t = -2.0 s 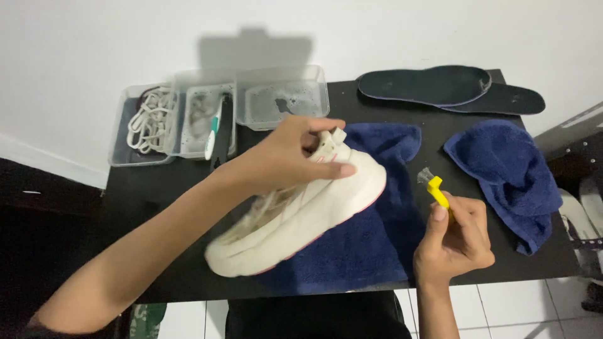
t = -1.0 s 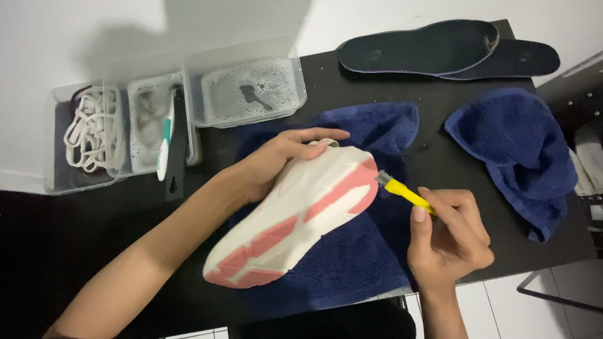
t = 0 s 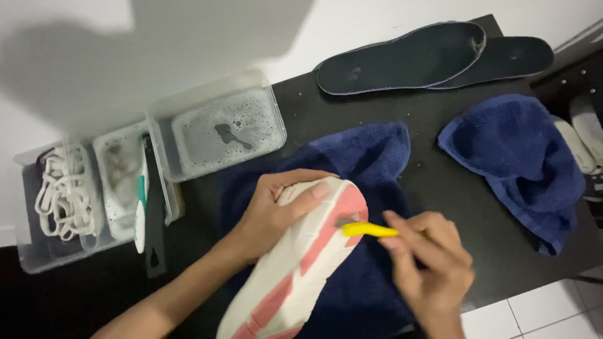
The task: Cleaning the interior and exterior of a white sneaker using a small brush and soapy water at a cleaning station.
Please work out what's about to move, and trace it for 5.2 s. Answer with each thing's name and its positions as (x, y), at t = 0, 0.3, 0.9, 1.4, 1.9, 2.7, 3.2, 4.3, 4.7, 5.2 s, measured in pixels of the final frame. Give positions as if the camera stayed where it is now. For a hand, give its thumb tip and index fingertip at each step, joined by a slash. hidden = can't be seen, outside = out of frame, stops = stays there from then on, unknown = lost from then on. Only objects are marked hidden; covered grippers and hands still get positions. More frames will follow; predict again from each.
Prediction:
small yellow brush: (384, 232) (383, 232) (376, 238) (381, 248) (370, 238) (373, 242) (364, 239) (372, 247) (373, 262) (385, 260)
left hand: (323, 188)/(337, 184) (328, 188)/(341, 184) (321, 179)/(342, 181) (318, 177)/(339, 183) (313, 175)/(337, 190) (317, 177)/(338, 183) (318, 177)/(338, 183) (324, 185)/(344, 185) stops
right hand: (385, 240)/(386, 220) (383, 238)/(381, 217) (381, 246)/(381, 226) (384, 248)/(387, 227) (377, 243)/(382, 222) (344, 239)/(367, 227) (372, 244)/(367, 216) (379, 254)/(374, 233) (381, 262)/(376, 238) (388, 262)/(384, 240)

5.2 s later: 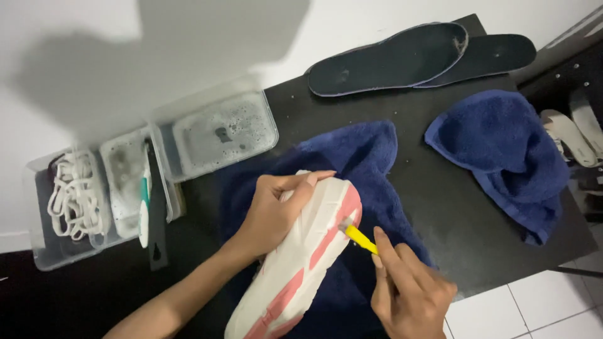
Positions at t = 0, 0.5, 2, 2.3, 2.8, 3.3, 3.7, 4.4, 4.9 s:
small yellow brush: (373, 249) (347, 257) (349, 260) (354, 246) (341, 219) (366, 239) (358, 229) (373, 241) (363, 214)
right hand: (376, 250)/(371, 230) (358, 264)/(353, 241) (361, 260)/(350, 242) (363, 250)/(359, 228) (358, 229)/(352, 205) (374, 240)/(368, 222) (377, 227)/(365, 210) (395, 246)/(376, 226) (384, 230)/(364, 199)

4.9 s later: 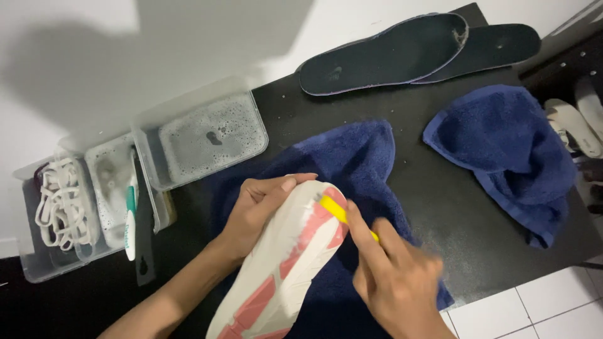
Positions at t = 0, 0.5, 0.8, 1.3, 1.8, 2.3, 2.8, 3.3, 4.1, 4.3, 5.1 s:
small yellow brush: (353, 221) (356, 222) (379, 241) (377, 228) (371, 228) (367, 218) (366, 218) (368, 224) (393, 229) (364, 228) (419, 250)
left hand: (293, 181)/(318, 180) (303, 184)/(325, 183) (318, 191)/(336, 186) (303, 186)/(326, 183) (302, 187)/(326, 184) (302, 186)/(324, 184) (299, 188)/(322, 190) (296, 189)/(320, 190) (302, 192)/(325, 193) (305, 193)/(327, 194) (287, 207)/(323, 189)
right hand: (377, 238)/(354, 205) (389, 242)/(358, 208) (406, 258)/(377, 227) (399, 247)/(371, 215) (405, 249)/(366, 217) (397, 238)/(366, 205) (398, 235)/(361, 205) (400, 241)/(363, 210) (410, 246)/(380, 212) (396, 243)/(364, 214) (392, 253)/(393, 227)

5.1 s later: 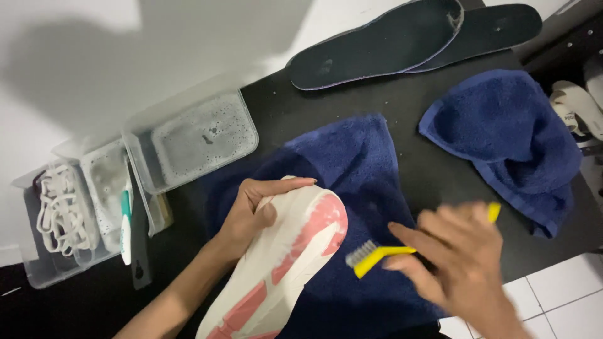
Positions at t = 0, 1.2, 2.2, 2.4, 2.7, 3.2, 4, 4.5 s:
white sneaker with pink sole: (272, 267) (282, 260) (285, 259) (284, 260) (285, 261) (283, 260) (273, 257) (272, 272)
small yellow brush: (415, 247) (405, 175) (394, 199) (408, 180) (391, 199) (396, 196) (377, 217) (379, 255)
left hand: (276, 207)/(316, 187) (310, 230)/(320, 191) (311, 229)/(322, 189) (313, 231)/(323, 191) (313, 229)/(323, 191) (310, 226)/(322, 191) (291, 213)/(304, 179) (309, 218)/(312, 182)
right hand: (387, 250)/(388, 223) (350, 243)/(400, 195) (357, 251)/(414, 196) (355, 251)/(411, 195) (358, 247)/(409, 192) (360, 245)/(415, 191) (372, 234)/(376, 209) (385, 259)/(371, 239)

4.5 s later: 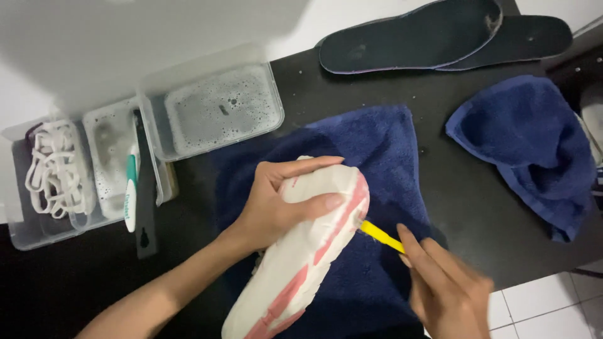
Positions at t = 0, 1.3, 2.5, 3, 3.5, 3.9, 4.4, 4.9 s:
small yellow brush: (399, 247) (407, 249) (402, 254) (416, 220) (423, 210) (411, 230) (418, 242) (408, 248)
left hand: (340, 200)/(344, 164) (328, 193)/(339, 161) (324, 191)/(337, 161) (326, 181)/(341, 160) (325, 182)/(340, 162) (318, 183)/(337, 162) (321, 186)/(338, 161) (327, 185)/(340, 160)
right hand: (404, 252)/(394, 229) (410, 248)/(388, 231) (379, 256)/(376, 240) (398, 227)/(390, 217) (395, 224)/(393, 219) (396, 228)/(394, 218) (394, 234)/(399, 227) (379, 244)/(381, 231)

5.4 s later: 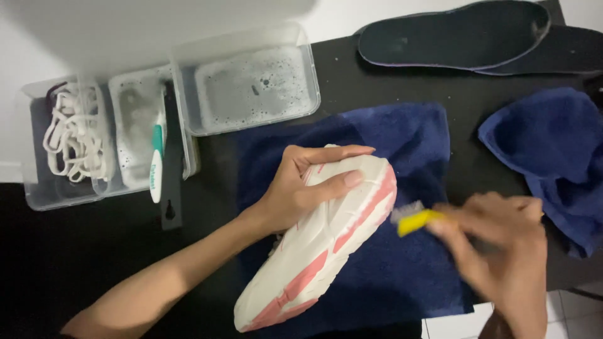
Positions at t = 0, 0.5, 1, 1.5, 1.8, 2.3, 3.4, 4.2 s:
small yellow brush: (450, 216) (442, 227) (456, 214) (448, 223) (427, 243) (459, 222) (434, 216) (446, 210)
right hand: (413, 230)/(413, 224) (402, 238)/(404, 230) (417, 227)/(416, 223) (403, 234)/(404, 226) (397, 239)/(399, 229) (419, 225)/(421, 219) (389, 247)/(403, 225) (384, 241)/(395, 221)

